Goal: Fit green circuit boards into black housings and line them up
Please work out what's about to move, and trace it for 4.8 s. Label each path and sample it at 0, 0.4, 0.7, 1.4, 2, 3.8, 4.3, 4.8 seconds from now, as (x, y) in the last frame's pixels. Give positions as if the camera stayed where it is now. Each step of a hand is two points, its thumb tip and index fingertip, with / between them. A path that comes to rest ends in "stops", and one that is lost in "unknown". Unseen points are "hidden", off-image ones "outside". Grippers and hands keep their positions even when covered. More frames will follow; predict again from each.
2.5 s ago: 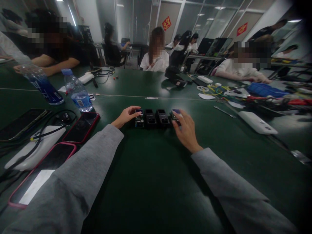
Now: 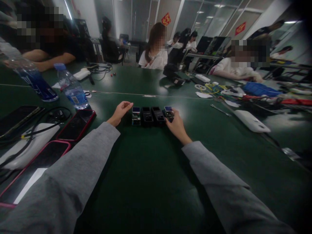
black housing: (157, 116) (157, 116) (157, 116) (157, 116) (157, 115) hidden hidden (239, 152)
green circuit board with small screen: (169, 114) (170, 114) (197, 126) (296, 173) (296, 173) hidden hidden hidden
left hand: (133, 104)/(131, 105) (133, 106)/(122, 110) stops
right hand: (165, 118)/(171, 108) (168, 118)/(171, 109) (195, 129)/(199, 120) (244, 131)/(255, 114) (157, 115)/(160, 110) unknown

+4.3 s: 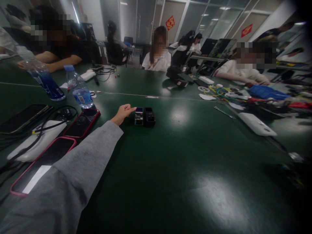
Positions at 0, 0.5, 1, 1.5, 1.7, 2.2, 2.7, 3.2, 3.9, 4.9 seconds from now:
black housing: hidden (242, 155) (135, 135) stops

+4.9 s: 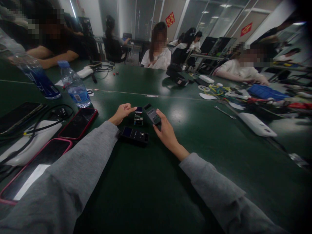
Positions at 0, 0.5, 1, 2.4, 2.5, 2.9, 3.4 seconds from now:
right hand: (156, 125)/(156, 110) (156, 123)/(164, 107) (156, 123)/(163, 107) (154, 125)/(153, 116) stops

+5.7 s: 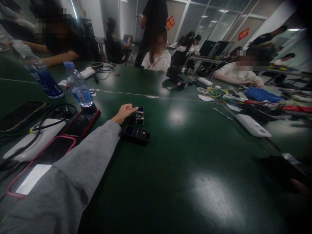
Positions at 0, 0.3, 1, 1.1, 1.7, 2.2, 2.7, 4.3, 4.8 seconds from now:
green circuit board with small screen: (140, 116) (140, 116) (145, 114) (146, 113) (150, 115) (152, 115) (159, 115) hidden hidden

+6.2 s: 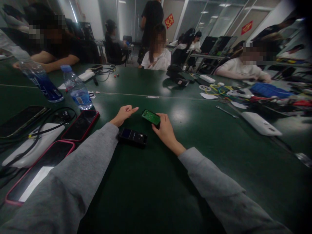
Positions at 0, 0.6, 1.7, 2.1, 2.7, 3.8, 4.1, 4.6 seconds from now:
green circuit board with small screen: (151, 118) (143, 120) hidden hidden hidden hidden hidden hidden
black housing: (151, 120) (146, 119) (145, 115) (146, 117) (150, 116) (171, 118) (193, 120) (181, 120)
right hand: (153, 124)/(154, 114) (149, 125)/(148, 116) (144, 127)/(142, 115) (147, 126)/(145, 114) (148, 124)/(149, 112) (170, 125)/(172, 115) (192, 126)/(196, 117) (178, 126)/(182, 117)

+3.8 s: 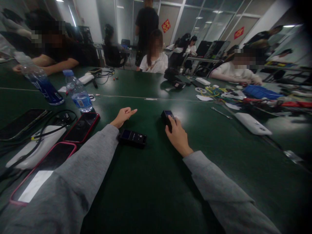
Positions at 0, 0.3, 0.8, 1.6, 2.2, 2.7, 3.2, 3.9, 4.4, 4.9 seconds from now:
black housing: (169, 120) (190, 121) (178, 121) (175, 115) (180, 120) stops
black housing: (133, 138) (133, 138) (133, 138) (133, 138) (133, 138) (140, 127) (153, 120) (139, 116) (140, 121) (141, 121)
green circuit board with small screen: (132, 136) (132, 136) (132, 136) (132, 136) (132, 136) (143, 127) (154, 118) stops
left hand: (138, 110)/(126, 114) (138, 111)/(127, 114) (138, 111)/(126, 114) (138, 111)/(127, 114) (138, 111)/(127, 114) (138, 110)/(127, 114) (138, 111)/(127, 114) (135, 109)/(125, 113) (132, 107)/(123, 112) (137, 112)/(127, 114)
right hand: (168, 126)/(169, 116) (189, 127)/(193, 118) (176, 127)/(179, 118) (173, 123)/(178, 111) (182, 121)/(187, 112) (140, 134)/(136, 123) (152, 126)/(153, 115) (137, 128)/(138, 113) (136, 129)/(138, 117) (139, 131)/(140, 122)

